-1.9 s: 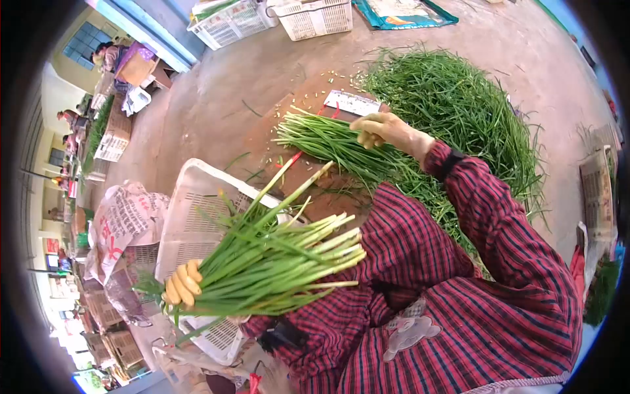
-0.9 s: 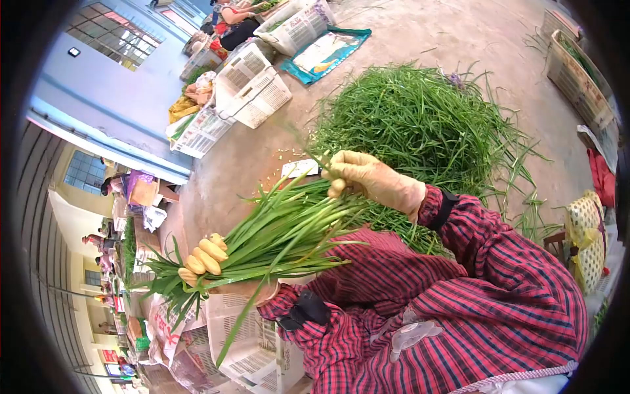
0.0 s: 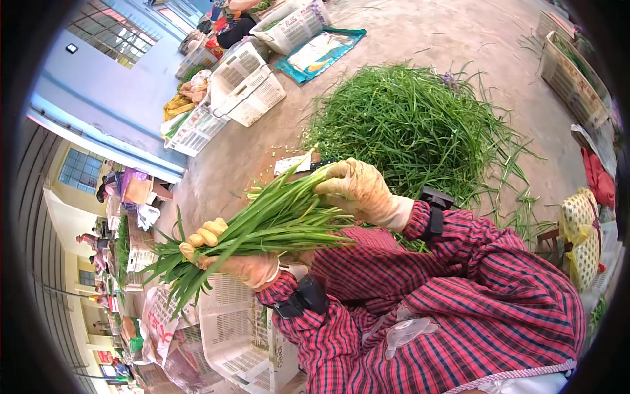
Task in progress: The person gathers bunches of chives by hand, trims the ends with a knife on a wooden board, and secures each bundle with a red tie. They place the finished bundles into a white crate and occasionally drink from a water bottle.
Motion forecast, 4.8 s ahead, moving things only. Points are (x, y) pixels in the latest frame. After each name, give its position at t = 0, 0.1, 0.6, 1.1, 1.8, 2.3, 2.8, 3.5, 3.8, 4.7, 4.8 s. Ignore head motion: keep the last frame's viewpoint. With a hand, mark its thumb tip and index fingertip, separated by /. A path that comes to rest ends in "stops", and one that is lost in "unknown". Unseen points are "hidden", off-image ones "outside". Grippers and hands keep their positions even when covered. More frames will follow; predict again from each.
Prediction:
bunch of green chives: (268, 225) (271, 221) (262, 224) (312, 242) (306, 251) (300, 313) (304, 321) (337, 302) (266, 287) (288, 174) (278, 164)
left hand: (184, 245)/(205, 248) (189, 243)/(207, 246) (186, 252)/(196, 250) (346, 251)/(344, 252) (265, 304)/(267, 267) (250, 312)/(251, 272) (257, 305)/(259, 286) (296, 280)/(291, 267) (200, 317)/(204, 308) (248, 248)/(246, 240) (260, 239)/(260, 232)
right hand: (329, 198)/(322, 188) (327, 191)/(322, 183) (380, 162)/(379, 146) (320, 200)/(294, 234) (324, 280)/(311, 266) (317, 313)/(289, 283) (284, 308)/(269, 276) (253, 304)/(242, 296) (234, 228)/(222, 215) (296, 184)/(284, 168) (286, 177)/(277, 157)

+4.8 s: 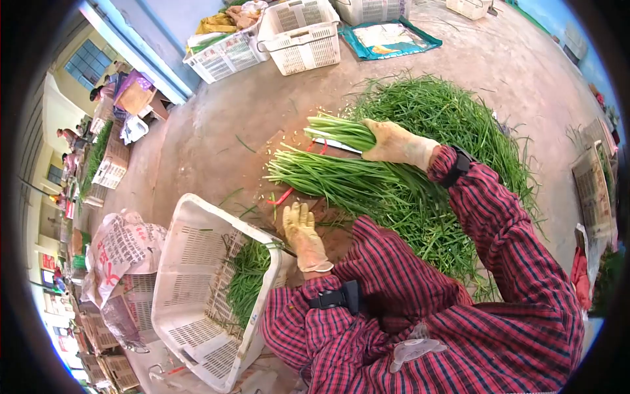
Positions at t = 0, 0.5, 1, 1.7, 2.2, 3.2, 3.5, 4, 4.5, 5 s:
bunch of green chives: (359, 136) (297, 161) (293, 160) (282, 169) stops
bunch of green chives: hidden hidden hidden hidden hidden hidden hidden (254, 273) (258, 276) (231, 278)
left hand: (285, 217)/(284, 206) (317, 193)/(308, 184) (296, 194)/(277, 186) (266, 184)/(255, 178) (257, 281)/(234, 256) (281, 277)/(265, 257) (281, 277)/(267, 259) (259, 280)/(249, 260) (269, 292)/(267, 271) (228, 281)/(224, 270)
right hand: (365, 156)/(360, 127) (298, 187)/(298, 145) (306, 177)/(296, 143) (299, 184)/(286, 152) stops

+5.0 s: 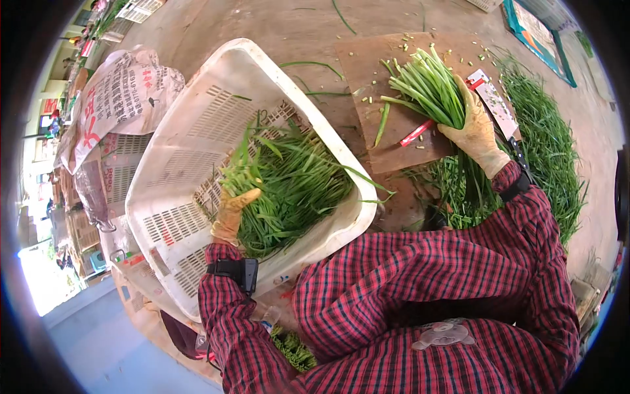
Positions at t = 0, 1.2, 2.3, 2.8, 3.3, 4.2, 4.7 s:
bunch of green chives: (264, 192) (245, 237) (109, 334) hidden hidden (564, 300) (557, 301)
left hand: (259, 196)/(256, 176) (252, 236)/(232, 209) (100, 357)/(81, 346) (500, 374)/(522, 372) (559, 331)/(568, 324) (574, 287)/(579, 270) (572, 302)/(573, 292)
right hand: (444, 124)/(458, 76) (248, 229)/(252, 220) (254, 237)/(261, 243) unknown

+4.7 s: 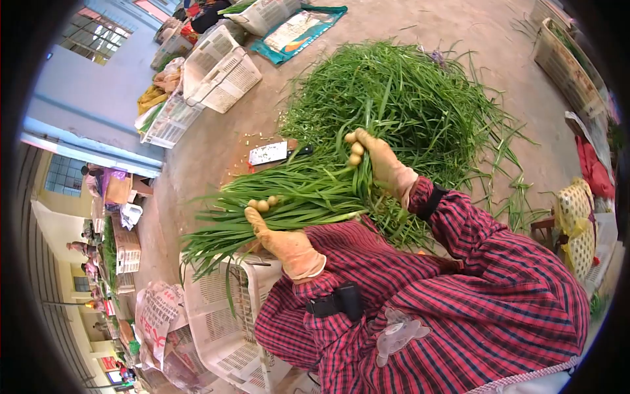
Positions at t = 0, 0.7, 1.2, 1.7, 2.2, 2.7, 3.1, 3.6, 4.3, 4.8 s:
bunch of green chives: (281, 210) (292, 216) (296, 206) (298, 212) (297, 204) (288, 205) (295, 210) (287, 216) (283, 213) (275, 217)
left hand: (248, 212)/(255, 204) (244, 220)/(250, 203) (264, 227)/(259, 205) (254, 225)/(255, 206) (246, 215)/(254, 200) (237, 220)/(248, 204) (244, 217)/(257, 202) (230, 236)/(241, 221) (230, 239)/(234, 223) (234, 249)/(232, 233)
right hand: (360, 129)/(346, 139) (355, 184)/(342, 181) (358, 190)/(340, 181) (368, 202)/(351, 187) (408, 201)/(393, 198) (353, 184)/(341, 169) (369, 174)/(363, 178) (394, 156)/(385, 148) (382, 158)/(380, 156) (379, 172)/(371, 175)

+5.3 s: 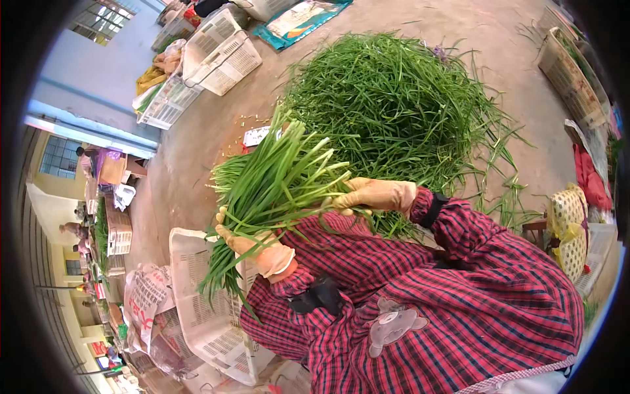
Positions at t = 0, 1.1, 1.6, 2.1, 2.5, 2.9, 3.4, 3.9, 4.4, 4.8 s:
bunch of green chives: (266, 192) (259, 200) (263, 196) (265, 197) (270, 203) (277, 196) (284, 203) stops
left hand: (223, 224)/(223, 208) (233, 225)/(228, 220) (234, 225)/(222, 222) (253, 215)/(232, 211) (258, 216)/(233, 213) (236, 221)/(229, 210) (269, 217)/(231, 222) (265, 223)/(234, 223) (229, 230)/(223, 215) (229, 234)/(224, 219)
right hand: (337, 204)/(330, 208) (420, 149)/(406, 149) (334, 195)/(323, 176) (372, 167)/(361, 152) (360, 148)/(352, 145) (351, 169)/(331, 156) (347, 190)/(331, 179) (371, 152)/(366, 154) (360, 131)/(356, 137) (359, 157)/(347, 138)

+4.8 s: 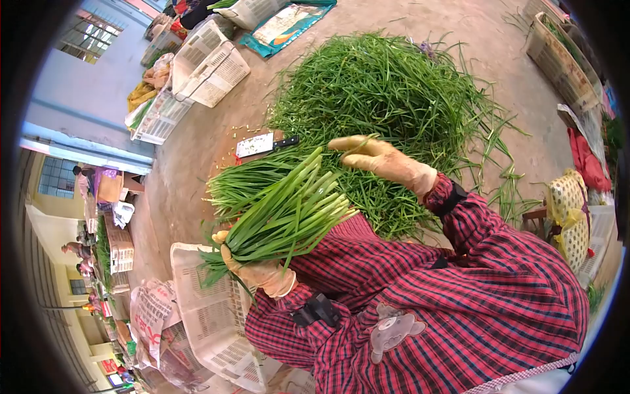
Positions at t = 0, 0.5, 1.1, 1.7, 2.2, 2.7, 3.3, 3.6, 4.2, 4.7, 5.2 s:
bunch of green chives: (279, 219) (277, 216) (281, 241) (276, 234) (240, 216) (222, 223) (220, 232) (211, 242) (190, 316) (261, 273) (256, 315)
left hand: (226, 249)/(220, 234) (225, 246)/(219, 231) (221, 261)/(210, 252) (215, 251)/(209, 237) (201, 236)/(199, 229) (204, 245)/(186, 243) (193, 266)/(191, 256) (194, 268)/(185, 263) (170, 314)/(165, 292) (287, 312)/(288, 296) (189, 329)/(185, 279)
right hand: (348, 163)/(334, 145) (342, 139)/(337, 142) (363, 139)/(352, 124) (331, 191)/(321, 189) (299, 206)/(286, 201) (296, 204)/(299, 218) (269, 223)/(272, 230) (274, 203)/(274, 212) (207, 248)/(217, 289) (244, 248)/(240, 260) (252, 318)/(254, 326)

